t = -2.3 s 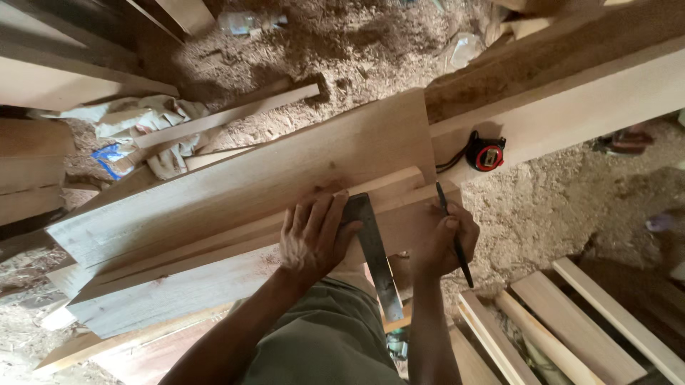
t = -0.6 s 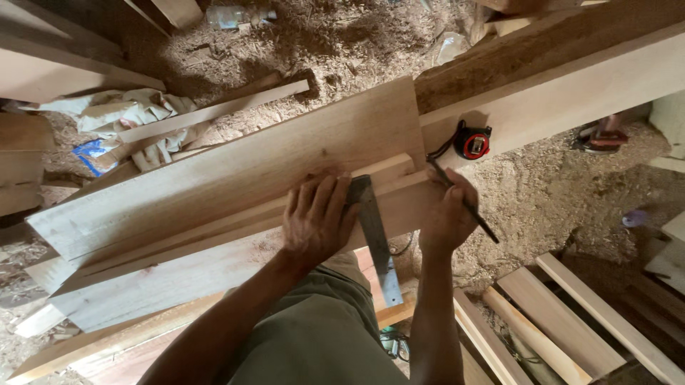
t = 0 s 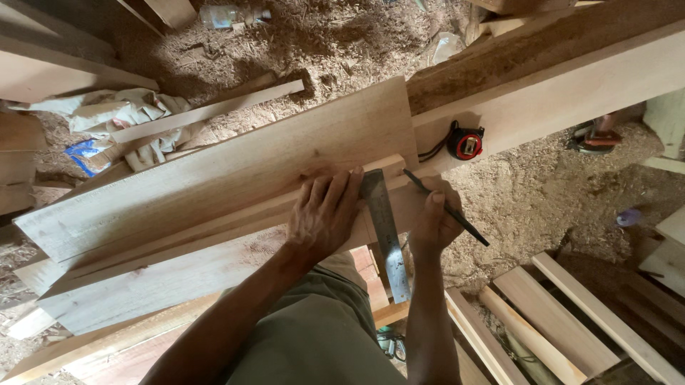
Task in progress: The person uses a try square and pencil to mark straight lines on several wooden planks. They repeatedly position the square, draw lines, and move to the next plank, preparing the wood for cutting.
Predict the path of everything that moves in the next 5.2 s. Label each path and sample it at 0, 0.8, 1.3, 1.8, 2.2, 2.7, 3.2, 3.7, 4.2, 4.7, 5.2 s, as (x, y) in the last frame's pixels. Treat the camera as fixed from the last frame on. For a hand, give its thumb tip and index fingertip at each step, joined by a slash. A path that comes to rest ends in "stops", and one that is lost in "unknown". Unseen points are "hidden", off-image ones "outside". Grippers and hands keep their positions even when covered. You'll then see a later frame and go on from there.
metal try square with orange handle: (385, 226) (388, 229) (336, 251) (351, 243) (351, 243) (349, 244) (347, 253) (239, 237) (117, 263) (205, 278) (181, 235)
black pencil: (446, 207) (441, 205) (440, 228) (438, 229) (437, 231) (398, 274) (413, 287) (382, 288) (304, 288) (296, 282) (307, 302)
left hand: (361, 202)/(357, 170) (359, 198)/(360, 169) (318, 219)/(304, 192) (329, 216)/(320, 187) (329, 217)/(318, 187) (327, 214)/(316, 185) (316, 221)/(302, 190) (189, 230)/(160, 212) (50, 245)/(29, 229) (162, 240)/(174, 228) (136, 242)/(135, 227)
right hand: (440, 191)/(429, 184) (425, 190)/(416, 180) (432, 216)/(427, 202) (431, 217)/(423, 202) (428, 220)/(421, 204) (383, 255)/(376, 252) (396, 270)/(387, 263) (366, 268)/(360, 253) (291, 267)/(293, 250) (289, 263)/(287, 246) (291, 279)/(287, 263)

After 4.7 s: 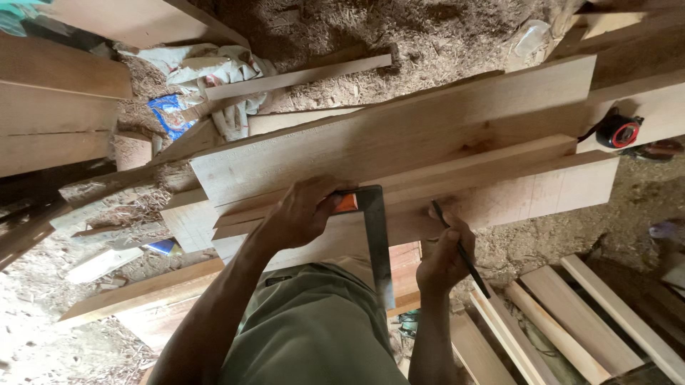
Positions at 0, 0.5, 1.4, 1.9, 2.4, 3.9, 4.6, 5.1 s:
metal try square with orange handle: (377, 235) (379, 189) (432, 231) stops
black pencil: (460, 249) (503, 266) (488, 146) (481, 145) (479, 143) (482, 136) (489, 142) (488, 138)
left hand: (337, 194)/(349, 184) (336, 191)/(334, 177) (510, 208)/(503, 190) (510, 179)/(478, 155) (506, 175)/(476, 153) (503, 180)/(467, 160) (509, 178)/(474, 157) (504, 174)/(473, 156)
right hand: (454, 230)/(448, 214) (486, 243)/(474, 228) (477, 160)/(465, 149) (483, 169)/(467, 155) (483, 164)/(465, 151) (487, 164)/(466, 150) (489, 167)/(467, 148) (489, 153)/(470, 147)

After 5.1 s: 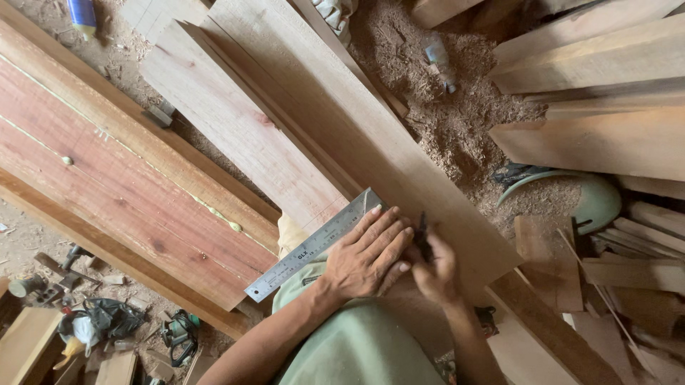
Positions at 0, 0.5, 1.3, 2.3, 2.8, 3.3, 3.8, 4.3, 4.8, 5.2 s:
metal try square with orange handle: (318, 241) (299, 254) (319, 242) (296, 217) (296, 216) (301, 214) (297, 211) (304, 219) (297, 212) (296, 213)
black pencil: (423, 233) (324, 230) (423, 218) (391, 204) (393, 204) (467, 145) (428, 181) (402, 205) (391, 206) (390, 206)
left hand: (407, 263)/(406, 229) (402, 255)/(412, 221) (404, 268)/(405, 226) (382, 235)/(381, 199) (381, 233)/(381, 198) (384, 230)/(384, 197) (380, 226)/(381, 195) (385, 235)/(384, 197) stops
right hand: (412, 242)/(407, 225) (306, 241)/(308, 231) (410, 238)/(404, 226) (377, 225)/(381, 199) (376, 222)/(381, 199) (428, 154)/(414, 156) (363, 126)/(372, 125) (384, 228)/(385, 208) (377, 223)/(381, 197) (376, 222)/(382, 199)

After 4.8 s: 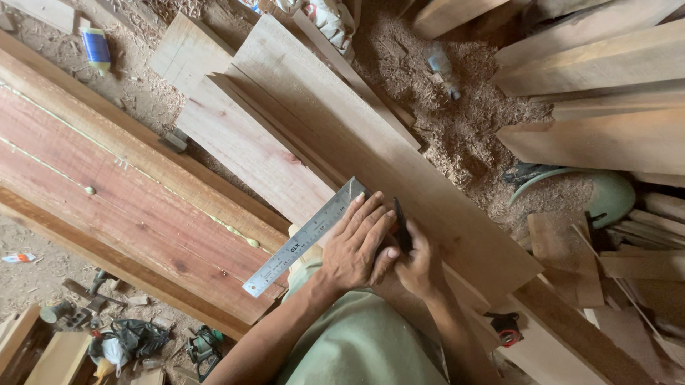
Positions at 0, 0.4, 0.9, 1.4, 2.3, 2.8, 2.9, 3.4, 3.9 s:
metal try square with orange handle: (309, 232) (308, 233) (306, 232) (297, 237) (288, 223) (305, 208) (313, 205) (335, 227) (277, 190)
black pencil: (400, 219) (400, 219) (442, 200) (313, 201) hidden hidden hidden (442, 220) (359, 184)
left hand: (397, 249)/(389, 211) (398, 248)/(389, 210) (397, 246)/(391, 208) (390, 242)/(391, 212) (379, 213)/(376, 191) (397, 208)/(397, 189) (404, 204)/(404, 185) (421, 225)/(423, 194) (356, 189)/(348, 159)
right hand: (388, 237)/(390, 210) (387, 236)/(390, 212) (424, 202)/(412, 199) (293, 214)/(301, 216) outside (405, 337)/(439, 354) (434, 329)/(462, 349) (424, 221)/(424, 203) (353, 190)/(354, 174)

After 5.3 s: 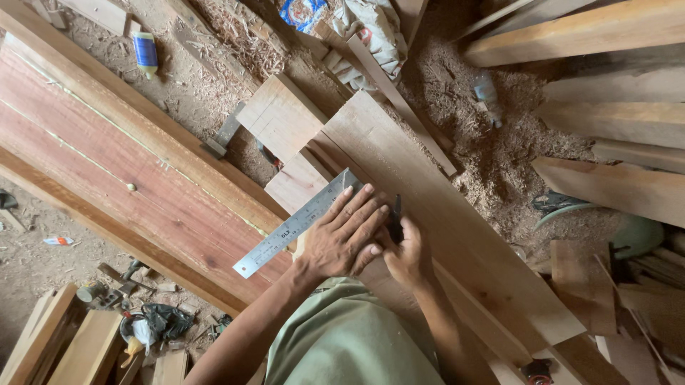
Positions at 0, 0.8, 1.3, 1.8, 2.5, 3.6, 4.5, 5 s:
metal try square with orange handle: (302, 218) (298, 212) (297, 212) (264, 234) (292, 220) (307, 212) stops
black pencil: (397, 214) (392, 213) (342, 206) (280, 197) (388, 163) (406, 204) stops
left hand: (383, 248)/(384, 204) (384, 246)/(379, 199) (383, 240)/(379, 198) (354, 217)/(357, 192) (376, 233)/(369, 198) unknown
right hand: (377, 226)/(379, 213) (375, 225)/(376, 208) (412, 196)/(398, 189) (270, 201)/(282, 196) (361, 170)/(360, 168) (381, 223)/(385, 200) stops

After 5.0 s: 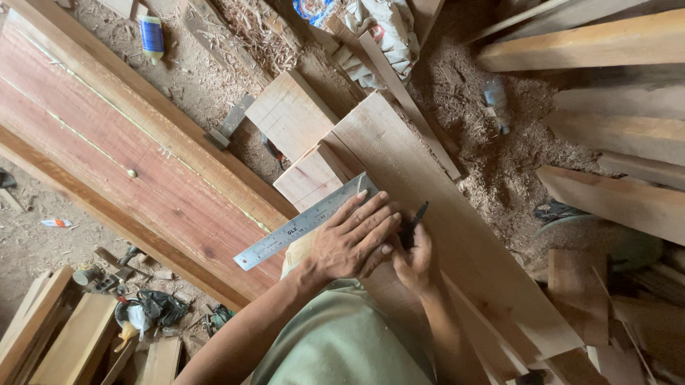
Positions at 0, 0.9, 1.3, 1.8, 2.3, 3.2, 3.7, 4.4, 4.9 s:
metal try square with orange handle: (311, 218) (296, 222) (301, 220) (306, 225) (316, 226) (250, 247) (265, 247) (286, 248) (299, 246)
black pencil: (415, 219) (316, 201) (326, 191) (482, 201) (478, 263) (392, 293) (395, 311) (408, 220) (406, 227)
pale wooden plank with knots: (390, 291) (390, 291) (390, 291) (390, 291) (390, 291) (385, 273) (395, 288) (406, 291) (409, 290)
left hand: (390, 244)/(395, 211) (379, 236)/(382, 205) (380, 235)/(386, 208) (383, 239)/(387, 213) (399, 245)/(397, 218) (305, 162)/(286, 193) (332, 220)/(317, 223) (396, 249)/(390, 223) (390, 259)/(385, 227)
right hand: (388, 236)/(394, 209) (297, 208)/(303, 204) (301, 203)/(312, 196) (466, 195)/(443, 200) (461, 257)/(449, 255) (388, 296)/(410, 272) (415, 318)/(417, 291) (392, 234)/(388, 219) (388, 244)/(385, 229)

